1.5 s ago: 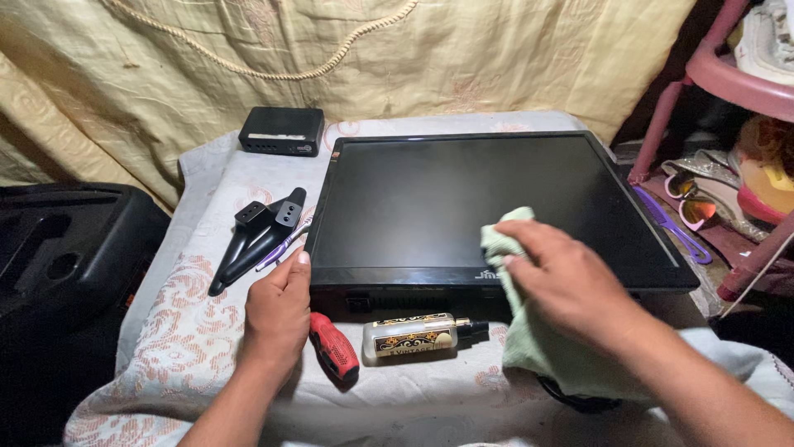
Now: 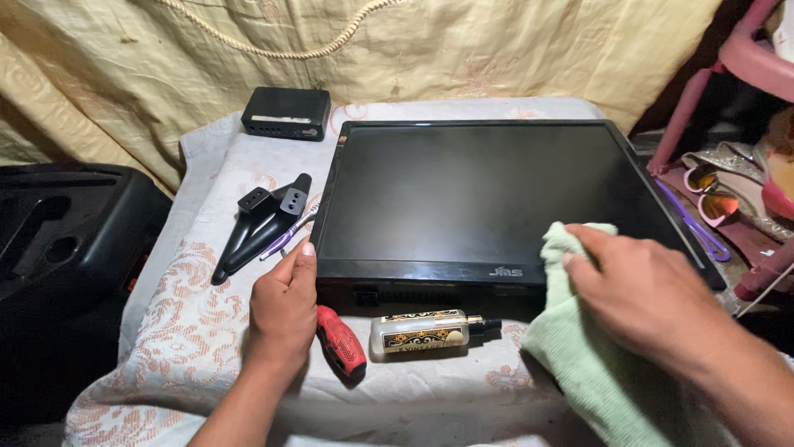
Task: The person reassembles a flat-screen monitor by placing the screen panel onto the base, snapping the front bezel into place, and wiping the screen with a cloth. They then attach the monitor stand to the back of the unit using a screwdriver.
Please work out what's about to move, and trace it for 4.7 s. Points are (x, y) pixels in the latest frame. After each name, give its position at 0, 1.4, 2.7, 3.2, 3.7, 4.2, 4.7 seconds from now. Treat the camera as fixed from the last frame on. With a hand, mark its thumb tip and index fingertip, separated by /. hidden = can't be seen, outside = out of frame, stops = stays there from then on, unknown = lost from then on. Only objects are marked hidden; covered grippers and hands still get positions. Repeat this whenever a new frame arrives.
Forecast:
light green cloth: (593, 345) (606, 302) (487, 335) (473, 299) (451, 255) (462, 266) (497, 285)
right hand: (572, 259)/(573, 232) (612, 227)/(621, 202) (433, 261)/(427, 222) (435, 223)/(431, 192) (421, 182)/(424, 158) (430, 194)/(431, 168) (456, 204)/(451, 186)

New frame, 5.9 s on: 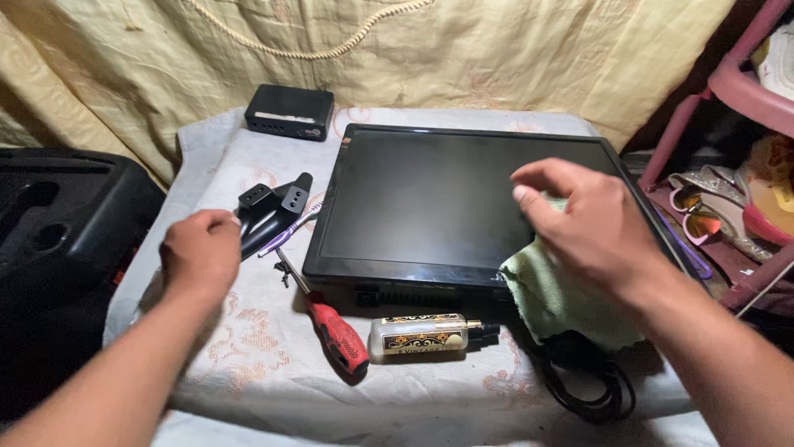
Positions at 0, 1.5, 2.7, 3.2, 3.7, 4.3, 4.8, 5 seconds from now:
light green cloth: (558, 283) (633, 251) stops
black V-shaped stand leg: (248, 214) (351, 200) (320, 227) (224, 194) (226, 191) (234, 201) stops
black V-shaped stand leg: (280, 217) (280, 217) (280, 217) (280, 217) (280, 217) (290, 194) stops
left hand: (231, 223)/(231, 222) (333, 174)/(368, 193) (325, 227)/(335, 230) (222, 226)/(219, 211) (221, 229)/(200, 186) (295, 210)/(272, 198) (300, 216)/(267, 206) (299, 210)/(270, 205)
right hand: (524, 194)/(518, 180) (492, 211)/(479, 206) (455, 238)/(442, 251) (464, 231)/(455, 243) stops

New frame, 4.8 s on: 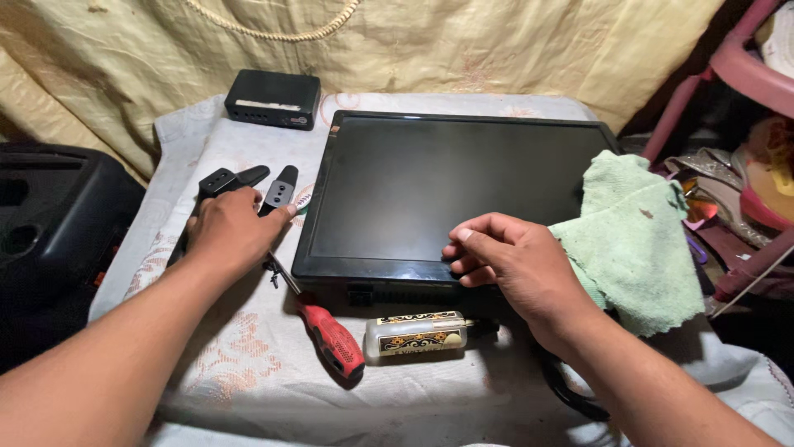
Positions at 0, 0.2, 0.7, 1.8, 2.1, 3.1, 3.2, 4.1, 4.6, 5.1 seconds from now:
black V-shaped stand leg: (278, 196) (280, 190) (284, 139) (495, 258) (489, 261) (497, 270) (497, 272) (473, 321) (468, 335) (470, 339)
left hand: (291, 209)/(256, 199) (290, 203)/(258, 198) (270, 130)/(278, 147) (255, 252)/(260, 262) (256, 278)/(258, 279) (281, 276)/(271, 284) (291, 264)/(286, 265) (446, 254)/(440, 250) (431, 256)/(419, 287) (437, 263)/(421, 294)
right hand: (462, 229)/(453, 242) (463, 229)/(454, 242) (464, 221)/(454, 234) (508, 194)/(474, 211) (498, 197)/(471, 211) (502, 201)/(471, 222) (502, 204)/(468, 224) (468, 232)/(435, 255) (457, 243)/(429, 269) (452, 246)/(425, 275)

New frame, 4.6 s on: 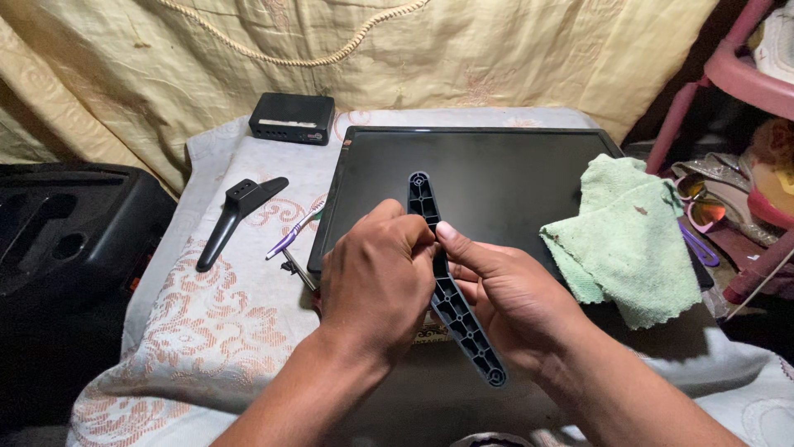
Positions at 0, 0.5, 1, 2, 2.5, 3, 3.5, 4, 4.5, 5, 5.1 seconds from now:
black V-shaped stand leg: (440, 271) (440, 274) (439, 267) (435, 274) (437, 269) (438, 265) (437, 266) (439, 261) (438, 257) (444, 246) (444, 246)
left hand: (427, 239)/(417, 267) (433, 246)/(419, 274) (435, 242)/(418, 263) (429, 249)/(417, 266) (430, 246)/(416, 272) (428, 248)/(417, 264) (417, 251)/(418, 264) (432, 242)/(418, 259) (423, 244)/(419, 256) (426, 208)/(423, 224) (423, 204)/(426, 229)
right hand: (451, 228)/(427, 254) (446, 230)/(424, 259) (451, 226)/(430, 250) (449, 238)/(428, 252) (451, 233)/(430, 250) (451, 230)/(425, 247) (451, 234)/(426, 245) (454, 226)/(429, 241) (453, 226)/(429, 233) (472, 213)/(445, 228) (472, 211)/(447, 228)

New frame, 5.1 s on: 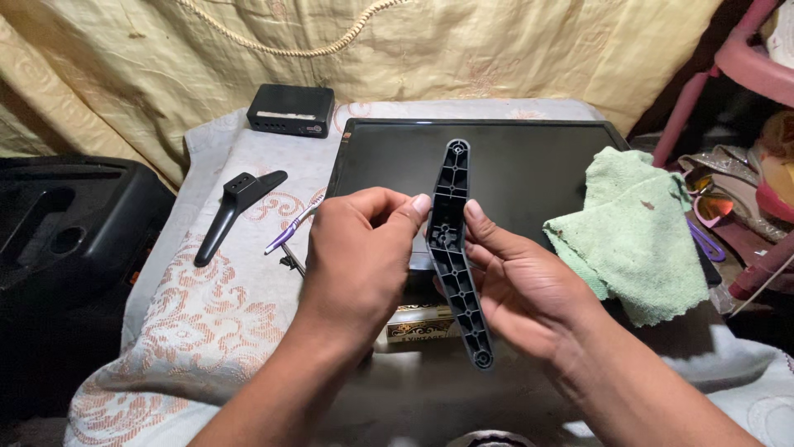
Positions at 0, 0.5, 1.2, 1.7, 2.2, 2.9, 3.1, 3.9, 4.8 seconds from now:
black V-shaped stand leg: (445, 242) (439, 251) (438, 250) (438, 244) (436, 244) (428, 267) (426, 269) (415, 277) (322, 265)
left hand: (423, 200)/(427, 226) (428, 227)/(420, 243) (421, 226)/(415, 246) (425, 220)/(416, 238) (433, 209)/(415, 213) (416, 234)/(410, 264) (415, 234)/(413, 261) (411, 241)/(401, 253) (320, 255)/(333, 253)
right hand: (475, 206)/(448, 224) (459, 212)/(432, 227) (459, 211)/(432, 224) (459, 209)/(431, 217) (457, 206)/(429, 220) (441, 228)/(421, 244) (438, 231)/(420, 247) (429, 243)/(405, 245) (459, 249)/(424, 289)

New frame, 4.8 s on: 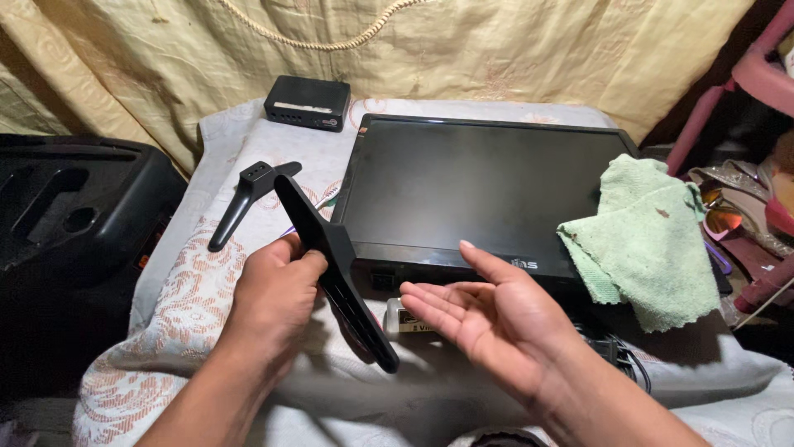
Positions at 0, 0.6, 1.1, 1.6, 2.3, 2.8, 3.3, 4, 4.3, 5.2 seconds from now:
black flat-screen monitor: (509, 204) (507, 202) (501, 197) (508, 187) (525, 179) (524, 158) (535, 139) (541, 144) stops
black V-shaped stand leg: (333, 258) (339, 258) (340, 227) (336, 203) (327, 182) (357, 195) (361, 154) (377, 156) (388, 153) (393, 158)
left hand: (331, 248)/(343, 247) (335, 253)/(350, 248) (332, 218)/(343, 219) (325, 192)/(333, 191) (319, 175)/(332, 172) (358, 190)/(369, 182) (361, 145)/(370, 147) (367, 140)/(368, 160) (385, 140)/(380, 155) (391, 150)/(380, 129)
right hand: (469, 248)/(432, 286) (488, 249)/(441, 274) (467, 241)/(436, 281) (474, 236)/(437, 265) (491, 184)/(449, 199) (469, 157)/(447, 166) (460, 145)/(443, 154) (454, 151)/(430, 160) (446, 149)/(432, 161) (445, 145)/(433, 147)

